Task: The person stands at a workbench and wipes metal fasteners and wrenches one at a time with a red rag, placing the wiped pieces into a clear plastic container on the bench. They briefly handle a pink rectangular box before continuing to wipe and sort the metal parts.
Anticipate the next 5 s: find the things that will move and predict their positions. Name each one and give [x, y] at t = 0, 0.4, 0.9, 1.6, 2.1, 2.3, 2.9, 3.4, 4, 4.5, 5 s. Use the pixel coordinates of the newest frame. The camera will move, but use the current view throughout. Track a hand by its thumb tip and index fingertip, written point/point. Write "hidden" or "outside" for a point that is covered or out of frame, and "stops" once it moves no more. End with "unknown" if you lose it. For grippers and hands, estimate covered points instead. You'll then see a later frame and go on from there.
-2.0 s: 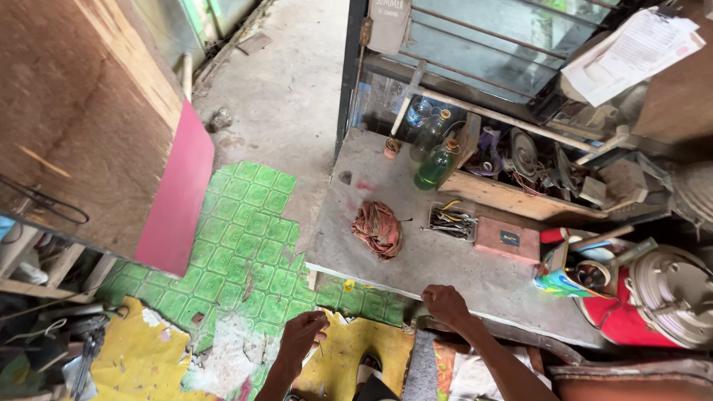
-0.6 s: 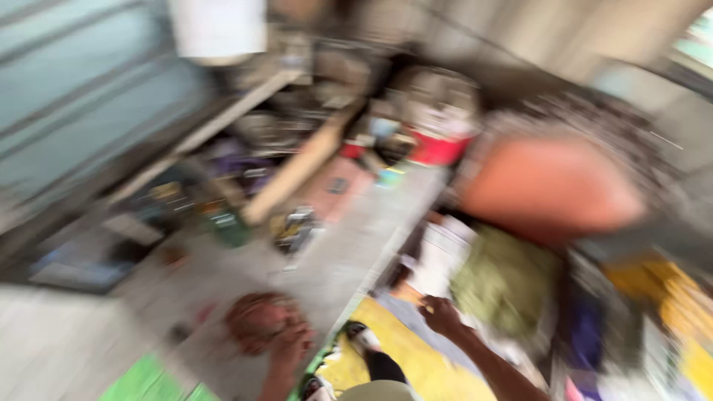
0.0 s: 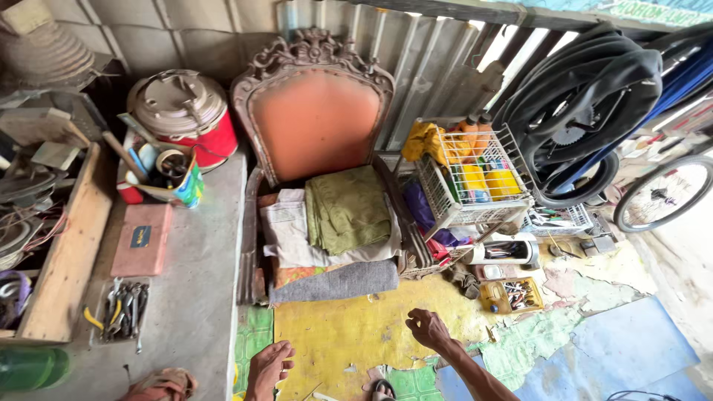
red rag: [162, 387] [162, 387] [162, 387] outside [166, 400] outside outside stops
clear plastic container: [120, 311] [120, 311] [120, 311] [120, 311] [120, 311] [120, 311] [120, 311] [148, 320] [140, 324] stops
bunch of wrenches and metal tools: [121, 309] [121, 309] [121, 309] [121, 309] [121, 309] [121, 309] [121, 309] [151, 320] [142, 325] [138, 330] [132, 334]
left hand: [289, 341]/[290, 341] [338, 337]/[337, 336] [330, 318]/[329, 319] outside/[130, 394] [177, 389]/[174, 387] outside outside/[147, 399] [141, 336]/[131, 333] [167, 334]/[160, 333] [149, 347]/[151, 342] [144, 349]/[154, 348]
right hand: [403, 317]/[404, 311] [438, 321]/[439, 316] [433, 321]/[434, 316] [294, 334]/[292, 327] [196, 379]/[196, 368] [185, 361]/[188, 355] [149, 302]/[162, 305] [179, 318]/[183, 311] [172, 326]/[184, 324] [144, 344]/[157, 311] [143, 337]/[157, 299]

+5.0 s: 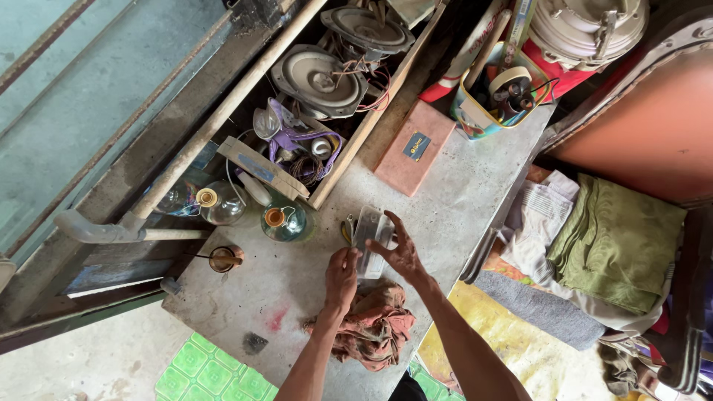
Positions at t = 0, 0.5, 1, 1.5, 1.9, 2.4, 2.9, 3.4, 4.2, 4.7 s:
red rag: [372, 329] [372, 329] [372, 329] [366, 325] [361, 332] [362, 320] [357, 333] [361, 330] [367, 347] [358, 339]
clear plastic container: [372, 242] [403, 243] [389, 279] [298, 307] [293, 305] [327, 354] [309, 341] [299, 329] [325, 337] [311, 315]
bunch of wrenches and metal tools: [354, 232] [367, 229] [374, 239] stops
left hand: [354, 250]/[357, 250] [368, 248]/[370, 244] [360, 269]/[364, 267] [287, 298]/[293, 300] [286, 299]/[285, 300] [326, 333]/[320, 323] [303, 321]/[300, 312] [291, 316]/[292, 309] [307, 325]/[305, 299] [290, 299]/[285, 276]
right hand: [366, 245]/[385, 211] [404, 235]/[426, 208] [417, 279]/[404, 247] [384, 315]/[391, 294] [401, 332]/[403, 325] [331, 338]/[337, 320] [312, 381]/[293, 377] [305, 341]/[303, 317] [301, 331]/[302, 310] [311, 362]/[302, 352]

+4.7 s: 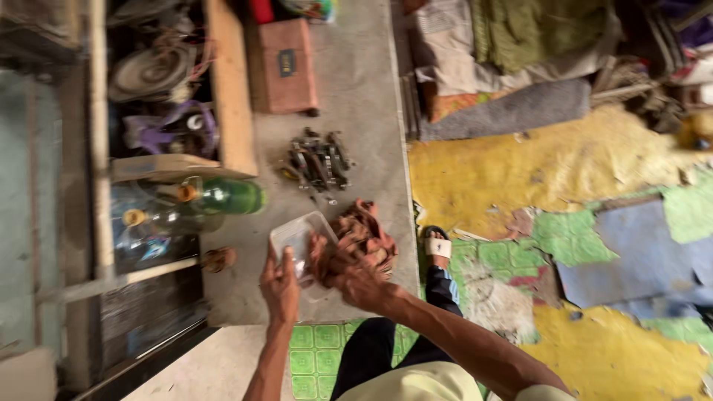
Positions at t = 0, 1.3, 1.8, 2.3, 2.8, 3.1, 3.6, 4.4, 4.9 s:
clear plastic container: [305, 252] [307, 246] [300, 242] [295, 251] [288, 251] [280, 252] [292, 283] [321, 283] [308, 266]
left hand: [285, 253]/[275, 241] [288, 247]/[272, 230] [276, 244]/[261, 232] [258, 248]/[252, 236] [261, 249]/[250, 238] [267, 259]/[249, 244] [292, 301]/[289, 298] [307, 271]/[302, 270] [289, 255]/[286, 250]
right hand: [337, 285]/[325, 284] [312, 274]/[304, 272] [347, 268]/[329, 241] [324, 303]/[304, 304] [333, 274]/[311, 269] [349, 289]/[330, 280] [355, 261]/[352, 257] [343, 251]/[325, 257] [343, 256]/[310, 271]

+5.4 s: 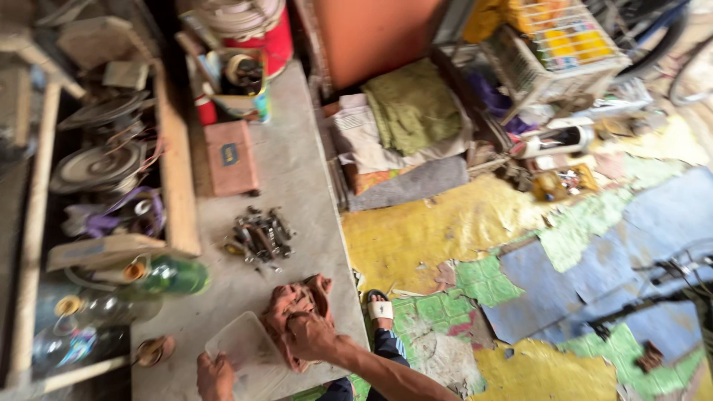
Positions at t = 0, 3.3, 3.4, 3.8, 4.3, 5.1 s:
small metal socket bit: hidden [467, 257] [468, 251] [433, 239] [353, 192] hidden
right hand: [287, 333]/[289, 332] [468, 262]/[464, 253] [468, 256]/[463, 248] [431, 241]/[425, 238] [361, 184]/[357, 189] [279, 157]/[274, 160]

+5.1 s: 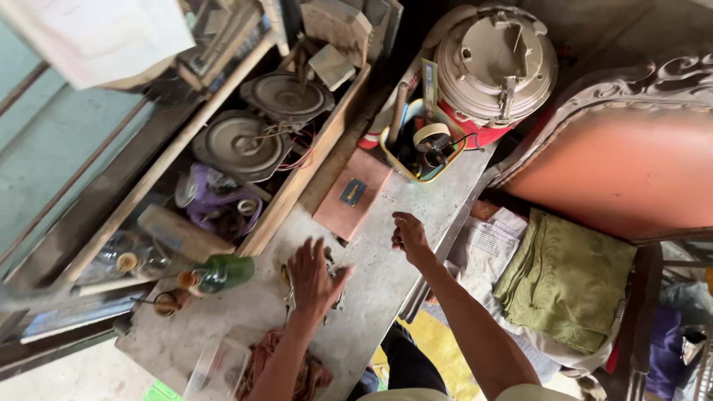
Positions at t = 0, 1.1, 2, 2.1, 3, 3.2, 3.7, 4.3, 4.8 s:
pink socket set box: [352, 194] [350, 205] [356, 198] [355, 198] [355, 198] [355, 198] [343, 194] [343, 195] [337, 198]
left hand: [350, 268]/[320, 239] [346, 253]/[320, 206] [358, 246]/[322, 202] [359, 246]/[324, 203] [353, 244]/[321, 201] [345, 236]/[325, 205] [303, 205]/[303, 200] [299, 213]/[303, 206] [301, 213]/[297, 204]
right hand: [395, 218]/[389, 212] [363, 219]/[361, 229] [367, 205]/[372, 216] [368, 205]/[374, 216] [369, 209]/[369, 214] [378, 225]/[381, 217] [387, 223]/[385, 223] [361, 197]/[360, 199] [346, 156]/[346, 153]

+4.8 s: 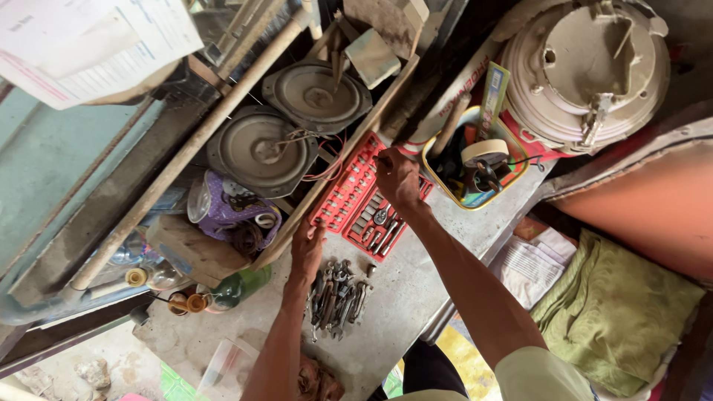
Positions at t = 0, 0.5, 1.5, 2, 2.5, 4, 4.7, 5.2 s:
red rag: [316, 381] [316, 381] [316, 381] [316, 381] [316, 381] [316, 381] [316, 381] [299, 387]
pink socket set box: [364, 203] [362, 205] [378, 213] [379, 213] [383, 213] [362, 193] stops
left hand: [324, 217]/[320, 204] [327, 220]/[325, 209] [344, 242]/[341, 222] [359, 263]/[357, 240] [376, 258]/[354, 219] [335, 262]/[323, 241] [306, 334]/[293, 312] [299, 377]/[288, 349]
right hand: [378, 158]/[378, 154] [369, 151]/[371, 146] [385, 152]/[387, 165] [411, 189]/[415, 202] [414, 202]/[414, 208] [379, 191]/[380, 206] [389, 227]/[389, 234] [374, 301]/[374, 299]

